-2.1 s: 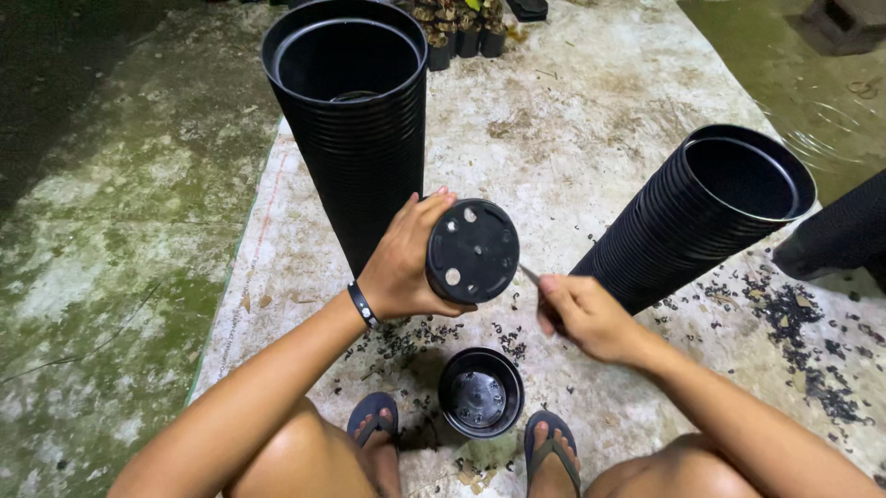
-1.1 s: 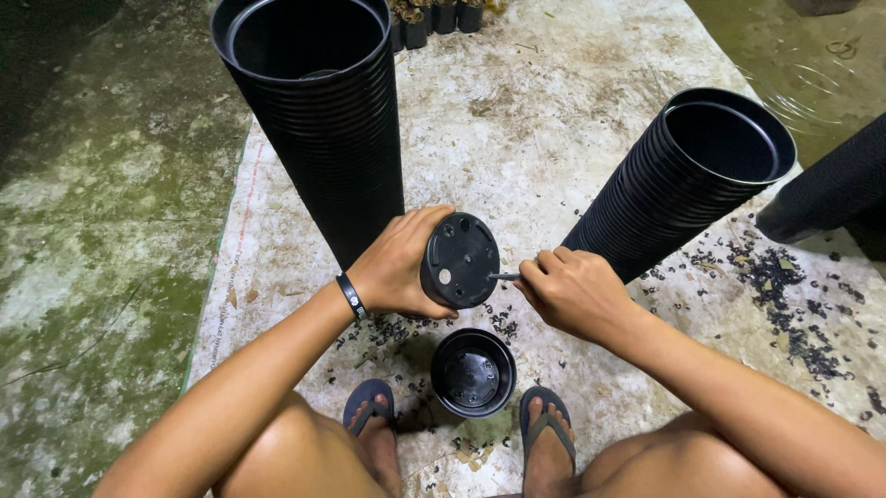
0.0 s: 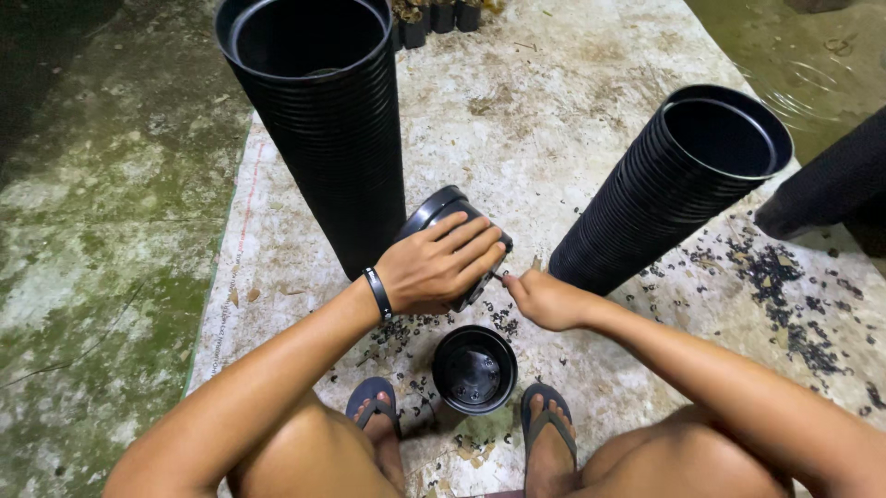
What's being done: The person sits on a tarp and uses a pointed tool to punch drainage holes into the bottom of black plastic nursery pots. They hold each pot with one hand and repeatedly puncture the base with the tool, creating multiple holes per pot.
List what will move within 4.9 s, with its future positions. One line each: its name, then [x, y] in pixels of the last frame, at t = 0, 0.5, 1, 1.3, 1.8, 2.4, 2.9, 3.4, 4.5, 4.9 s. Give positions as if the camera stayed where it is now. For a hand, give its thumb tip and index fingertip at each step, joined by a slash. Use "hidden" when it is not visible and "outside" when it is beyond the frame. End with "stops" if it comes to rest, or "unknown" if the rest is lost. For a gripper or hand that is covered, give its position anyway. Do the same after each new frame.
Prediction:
small pointed metal knife: [503, 278] [509, 264] [514, 266] [516, 266] [519, 265] [530, 242] [548, 238] [549, 259] [748, 206] [704, 157]
black plastic nursery pot: [453, 245] [452, 238] [449, 237] [458, 248] [458, 235] [461, 227] [468, 246] [484, 268] [674, 92] [740, 111]
left hand: [467, 283]/[501, 242] [457, 285]/[491, 216] [468, 265]/[490, 215] [477, 274]/[498, 239] [468, 264]/[486, 230] [472, 275]/[439, 181] [474, 300]/[457, 194] [479, 320]/[479, 212] [496, 273]/[489, 249] [495, 299]/[499, 281]
right hand: [498, 277]/[523, 305] [512, 264]/[532, 276] [535, 272]/[543, 277] [511, 291]/[532, 296] [525, 260]/[534, 290] [534, 254]/[538, 283] [529, 270]/[550, 266] [526, 292]/[544, 265] [702, 172]/[733, 184] [695, 167]/[701, 149]

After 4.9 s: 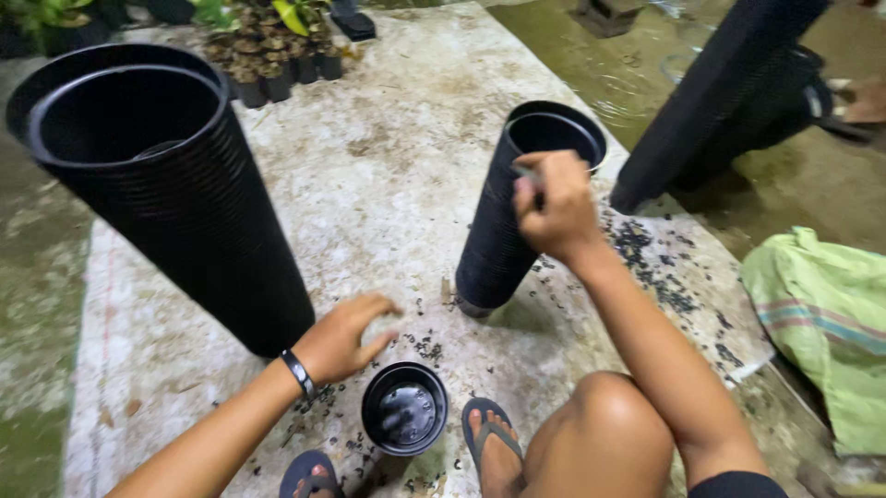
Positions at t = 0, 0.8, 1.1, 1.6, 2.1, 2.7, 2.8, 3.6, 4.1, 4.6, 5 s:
small pointed metal knife: [527, 176] [425, 322] [400, 322] hidden hidden hidden hidden hidden hidden [481, 276] [468, 267]
black plastic nursery pot: [404, 408] [404, 408] [404, 408] [404, 408] hidden hidden hidden hidden [400, 353] [409, 312] [452, 331]
left hand: [393, 339]/[394, 320] [554, 374]/[549, 349] [618, 375]/[607, 350] [698, 396]/[685, 368] [701, 433]/[700, 404] [440, 344]/[432, 328] [432, 349]/[426, 335] [415, 367]/[409, 354] [412, 415]/[412, 396] [340, 330]/[362, 309] [381, 351]/[323, 242]
right hand: [524, 185]/[523, 170] [438, 343]/[448, 331] [415, 341]/[410, 325] [428, 355]/[423, 349] [410, 362]/[401, 351] [415, 353]/[406, 346] [415, 354]/[409, 348] [418, 360]/[414, 355] [404, 300]/[399, 294] [474, 346]/[451, 227] [468, 365]/[455, 223]

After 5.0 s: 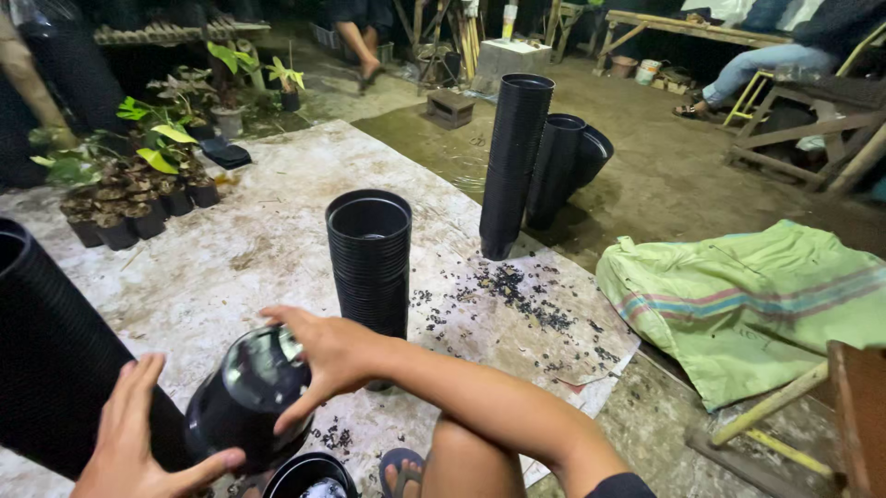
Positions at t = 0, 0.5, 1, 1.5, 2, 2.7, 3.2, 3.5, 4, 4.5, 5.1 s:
small pointed metal knife: [289, 341] [288, 336] [287, 331] [274, 367] [269, 393] [252, 399] [257, 402] [270, 400] [273, 418] [270, 399] [272, 425]
black plastic nursery pot: [253, 401] [236, 430] [242, 407] [238, 407] [238, 414] [239, 427] [248, 441] [239, 434] [221, 409] [217, 393] [217, 369]
left hand: [230, 447]/[152, 354] [246, 458]/[221, 345] [252, 439]/[221, 355] [255, 439]/[215, 356] [256, 460]/[223, 360] [255, 472]/[232, 375] [269, 469]/[242, 383] [271, 463]/[236, 378] [243, 453]/[251, 374] [253, 432]/[233, 356] [238, 406]/[242, 373]
right hand: [287, 431]/[263, 307] [269, 431]/[235, 349] [291, 360]/[277, 345] [276, 367]/[273, 365] [282, 401]/[281, 383] [285, 394]/[277, 382] [272, 403]/[285, 382] [276, 405]/[303, 390] [281, 415]/[321, 430] [277, 394]/[294, 397] [277, 421]/[303, 426]

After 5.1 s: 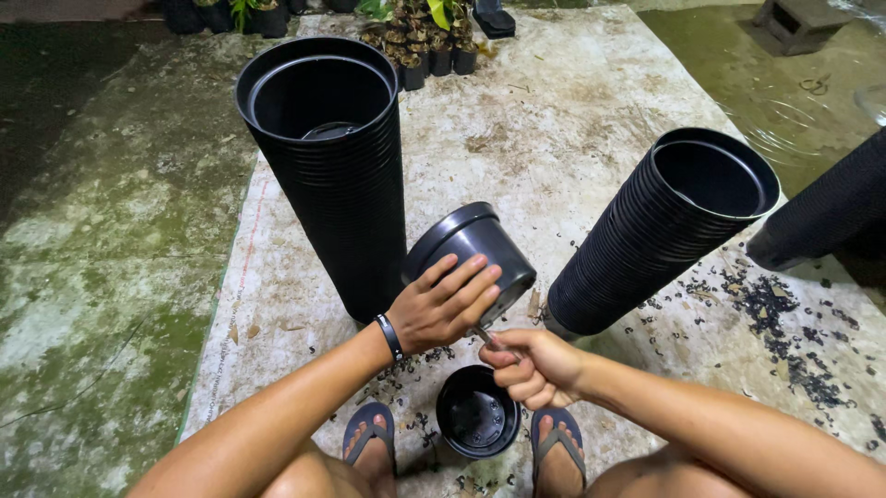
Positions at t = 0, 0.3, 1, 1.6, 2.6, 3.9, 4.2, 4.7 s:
small pointed metal knife: [489, 340] [492, 333] [526, 323] [522, 349] [515, 353] [510, 328] [513, 325] [509, 335]
black plastic nursery pot: [469, 266] [468, 273] [473, 315] [469, 324] [466, 332] [458, 294] [457, 295] [464, 283]
left hand: [477, 313]/[496, 286] [485, 323]/[485, 265] [479, 365]/[470, 262] [474, 374]/[468, 269] [478, 378]/[468, 277] [484, 344]/[492, 260] [483, 348]/[486, 258] [482, 315]/[505, 272]
right hand: [492, 337]/[517, 359] [502, 331]/[521, 360] [539, 334]/[544, 329] [547, 357]/[547, 346] [544, 366]/[537, 345] [517, 327]/[525, 352] [524, 336]/[539, 330] [516, 339]/[530, 366]

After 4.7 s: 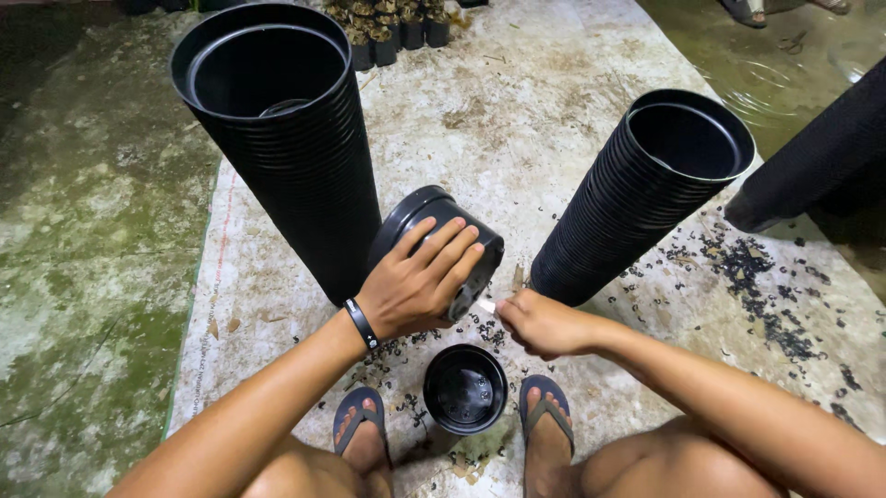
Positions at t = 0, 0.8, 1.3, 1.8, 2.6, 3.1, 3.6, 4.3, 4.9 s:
small pointed metal knife: [489, 306] [487, 293] [487, 287] [494, 285] [488, 297] [515, 286] stops
black plastic nursery pot: [436, 256] [440, 247] [437, 244] [436, 252] [441, 254] [440, 264] [444, 272] stops
left hand: [457, 287]/[477, 241] [460, 274]/[479, 230] [459, 285]/[462, 226] [466, 301]/[441, 214] [455, 314]/[453, 241] [457, 315]/[423, 216] [457, 323]/[434, 222] [452, 328]/[432, 226] [453, 329]/[435, 228]
right hand: [496, 309]/[511, 335] [492, 304]/[512, 302] [489, 291]/[502, 313] [508, 294]/[526, 290] [488, 304]/[502, 336] [524, 299]/[536, 307] [521, 295]/[531, 301] stops

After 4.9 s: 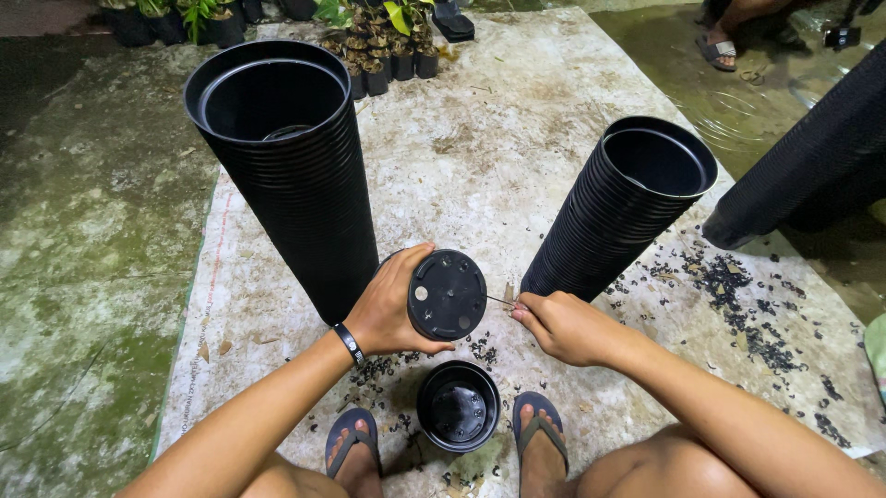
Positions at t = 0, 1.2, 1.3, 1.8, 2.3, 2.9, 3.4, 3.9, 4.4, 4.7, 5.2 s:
small pointed metal knife: [508, 302] [508, 300] [508, 300] [507, 292] [494, 285] [497, 284] [492, 281] [490, 288] [485, 304] [490, 303] [490, 291]
black plastic nursery pot: [438, 295] [439, 301] [439, 301] [443, 306] [444, 308] [443, 309] [443, 309] [445, 315] [429, 310] [431, 294] [436, 296]
left hand: [449, 346]/[432, 248] [447, 352]/[438, 253] [447, 354]/[439, 254] [449, 359]/[443, 259] [451, 356]/[445, 258] [448, 356]/[446, 261] [448, 357]/[446, 262] [450, 361]/[447, 266] [441, 370]/[456, 274] [443, 349]/[464, 276] [454, 353]/[455, 264]
right hand: [514, 312]/[523, 317] [515, 311]/[527, 314] [514, 311]/[527, 315] [519, 303]/[533, 296] [518, 286]/[525, 278] [509, 291]/[522, 280] [517, 290]/[517, 281] [519, 296]/[514, 282] [487, 314]/[513, 308] [491, 297]/[505, 319] [494, 305]/[503, 301]

